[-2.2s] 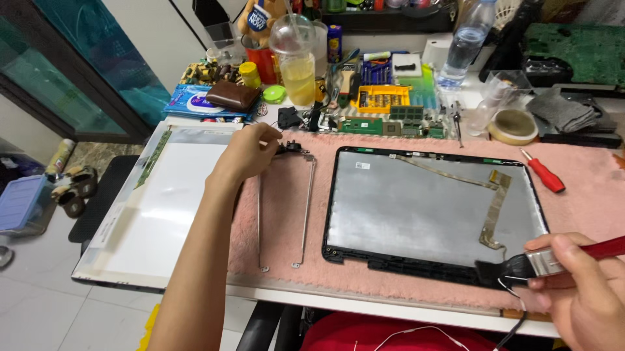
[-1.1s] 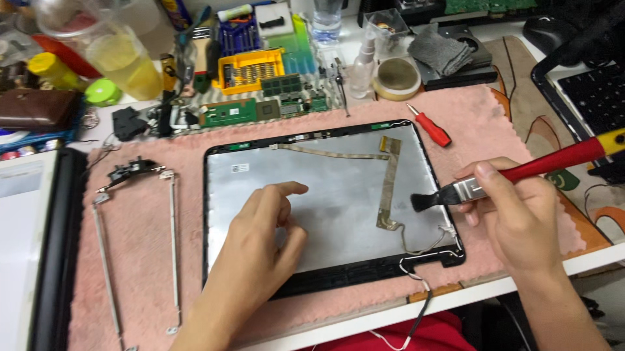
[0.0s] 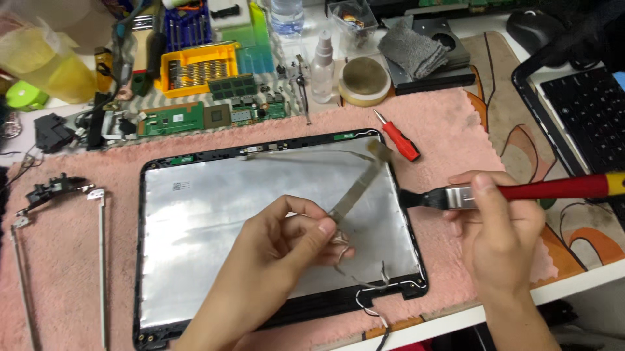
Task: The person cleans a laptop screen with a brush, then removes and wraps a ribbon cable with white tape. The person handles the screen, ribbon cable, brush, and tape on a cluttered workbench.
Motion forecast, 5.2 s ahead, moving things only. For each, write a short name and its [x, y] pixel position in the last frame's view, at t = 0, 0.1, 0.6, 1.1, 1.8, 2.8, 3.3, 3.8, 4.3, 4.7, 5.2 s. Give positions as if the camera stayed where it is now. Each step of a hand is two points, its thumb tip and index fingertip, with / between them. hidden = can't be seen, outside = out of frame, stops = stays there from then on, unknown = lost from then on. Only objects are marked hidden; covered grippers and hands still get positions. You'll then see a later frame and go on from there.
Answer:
red and yellow handled brush: [522, 191] [524, 192] [502, 190] [428, 248] [386, 244] [282, 230] [299, 206] [313, 198] [323, 192] [337, 182] [332, 192]
beige laptop display ribbon cable: [355, 190] [353, 207] [294, 249] [293, 255] [277, 245] [288, 249] [283, 257] [285, 255] [294, 247] [296, 240] [300, 249]
left hand: [328, 225]/[327, 225] [316, 227]/[313, 227] [246, 223]/[236, 225] [218, 303]/[176, 236] [199, 291]/[204, 257] [243, 260]/[235, 258] [204, 264]/[227, 247] [221, 241]/[221, 235] [234, 269]/[252, 272] [242, 282]/[251, 307] [252, 321]/[264, 317]
right hand: [477, 180]/[452, 197] [489, 180]/[463, 186] [479, 175]/[457, 185] [412, 201]/[396, 193] [353, 238]/[341, 216] [248, 263]/[265, 242] [248, 237]/[286, 212] [264, 228]/[300, 205] [282, 229]/[315, 203] [292, 219]/[325, 192] [289, 233]/[321, 204]

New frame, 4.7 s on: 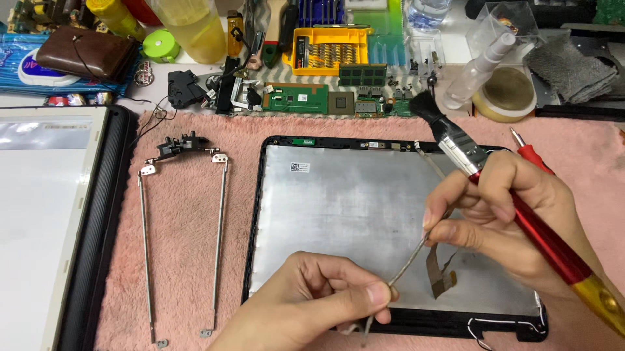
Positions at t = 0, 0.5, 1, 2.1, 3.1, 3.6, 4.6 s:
red and yellow handled brush: [518, 210] [517, 221] [516, 226] [519, 223] [491, 226] [497, 221] [460, 205]
beige laptop display ribbon cable: [435, 255] [442, 268] [449, 279] [452, 278] [445, 232] [451, 233] [412, 252]
left hand: [389, 289]/[392, 316] [396, 332]/[398, 329] [365, 292]/[352, 296] [396, 329]/[410, 327] [383, 275]/[407, 255] [366, 261]/[395, 238] [306, 304]/[306, 264]
right hand: [439, 233]/[498, 217] [440, 249]/[500, 231] [433, 250]/[493, 233] [438, 247]/[489, 233] [414, 238]/[467, 234] [417, 241]/[464, 221] [397, 227]/[428, 211]

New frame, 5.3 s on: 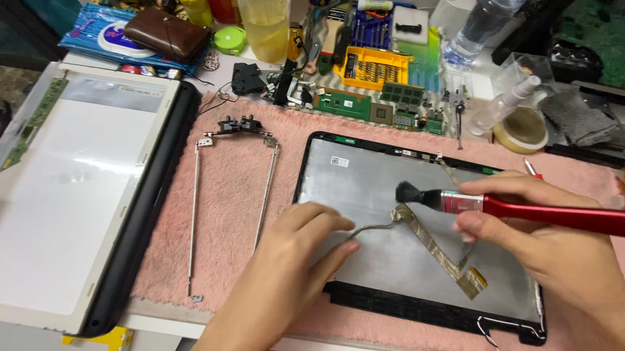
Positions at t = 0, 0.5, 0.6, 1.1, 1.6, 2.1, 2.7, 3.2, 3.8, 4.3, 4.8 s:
red and yellow handled brush: [522, 212] [494, 208] [492, 212] [511, 229] [515, 226] [557, 280] [619, 315] outside [572, 218] [580, 236] [538, 220]
beige laptop display ribbon cable: [432, 246] [436, 250] [434, 250] [433, 241] [437, 238] [435, 237] [448, 241] [443, 243] [418, 244] [407, 235] [406, 223]
left hand: [357, 244]/[353, 231] [387, 225]/[405, 209] [384, 224]/[404, 213] [391, 230]/[407, 215] [394, 229]/[408, 213] [395, 232]/[404, 216] [399, 229]/[410, 214] [393, 227]/[409, 215] outside/[447, 285] [442, 342]/[435, 281] [442, 334]/[439, 260]
right hand: [458, 216]/[462, 187] [427, 213]/[418, 210] [424, 215]/[417, 214] [441, 231]/[435, 226] [443, 228]/[438, 230] [488, 263]/[480, 265] [536, 292]/[523, 288] [545, 272]/[524, 266] [516, 220]/[506, 229] [514, 237]/[498, 243] [489, 228]/[483, 235]

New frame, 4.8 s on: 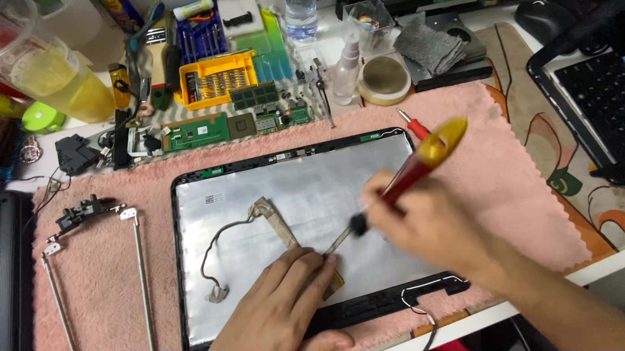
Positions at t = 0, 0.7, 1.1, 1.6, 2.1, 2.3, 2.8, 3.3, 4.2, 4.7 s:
red and yellow handled brush: [407, 175] [474, 129] [506, 131] [492, 159] [588, 182] [624, 184] [579, 198] [505, 169] [300, 167] [340, 144]
beige laptop display ribbon cable: [288, 237] [289, 235] [288, 235] [284, 235] [299, 238] [335, 172] [283, 261] [289, 268] [269, 265] [267, 282]
left hand: [350, 341]/[336, 257] [350, 323]/[336, 250] [354, 314]/[338, 248] [308, 277]/[314, 266] [278, 249]/[322, 213] [270, 186]/[355, 143] [291, 294]/[301, 277] [274, 316]/[291, 294] [263, 234]/[256, 223] [269, 251]/[280, 215]
right hand: [369, 203]/[369, 211] [428, 155]/[428, 172] [438, 158]/[433, 167] [459, 152]/[454, 152] [521, 176]/[508, 175] [544, 178]/[522, 183] [518, 197]/[500, 196] [425, 190]/[411, 189] [273, 190]/[276, 191] [289, 184]/[284, 182]

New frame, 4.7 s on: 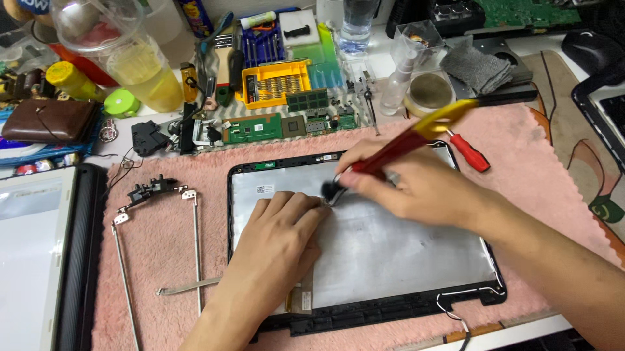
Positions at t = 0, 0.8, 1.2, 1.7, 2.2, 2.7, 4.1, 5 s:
red and yellow handled brush: [395, 149] [462, 160] [543, 144] [348, 173] [386, 200] [432, 239] [320, 287] [510, 192]
beige laptop display ribbon cable: [309, 273] [318, 265] [320, 260] [356, 243] [353, 234] [364, 244] [342, 250] [355, 239]
left hand: [311, 245]/[326, 212] [313, 238]/[332, 206] [327, 219]/[328, 196] [343, 207]/[316, 195] [337, 225]/[331, 191] [352, 244]/[332, 187] [241, 265]/[242, 269] [251, 313]/[250, 324]
right hand: [345, 182]/[337, 180] [432, 184]/[423, 185] [461, 173]/[446, 165] [323, 187]/[321, 192] [368, 219]/[384, 235] [404, 258]/[411, 269] [268, 333]/[261, 313] [442, 220]/[427, 216]

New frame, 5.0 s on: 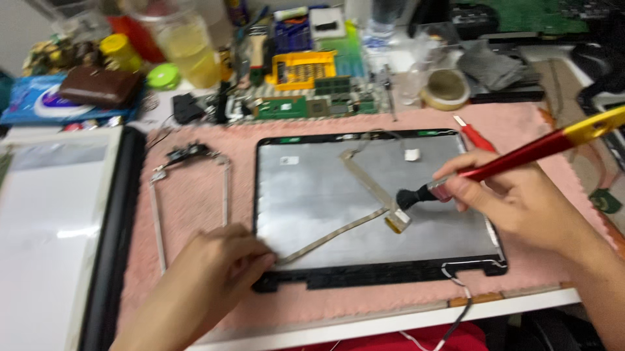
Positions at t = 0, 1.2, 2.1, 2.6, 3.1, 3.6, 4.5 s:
red and yellow handled brush: [513, 160] [509, 179] stops
beige laptop display ribbon cable: [373, 187] [379, 171] [381, 178] [390, 170] [388, 165] [382, 159] [390, 155]
left hand: [270, 260]/[268, 271] [323, 294]/[311, 268] [302, 181]/[305, 183] [332, 136]/[337, 140] [376, 162]/[369, 149] [386, 177]/[382, 169] [389, 171]/[385, 163]
right hand: [450, 184]/[436, 183] [414, 224]/[404, 208] [333, 262]/[344, 255] [359, 236]/[345, 234] [385, 187]/[375, 188] [387, 178]/[384, 174] [391, 174]/[390, 169]

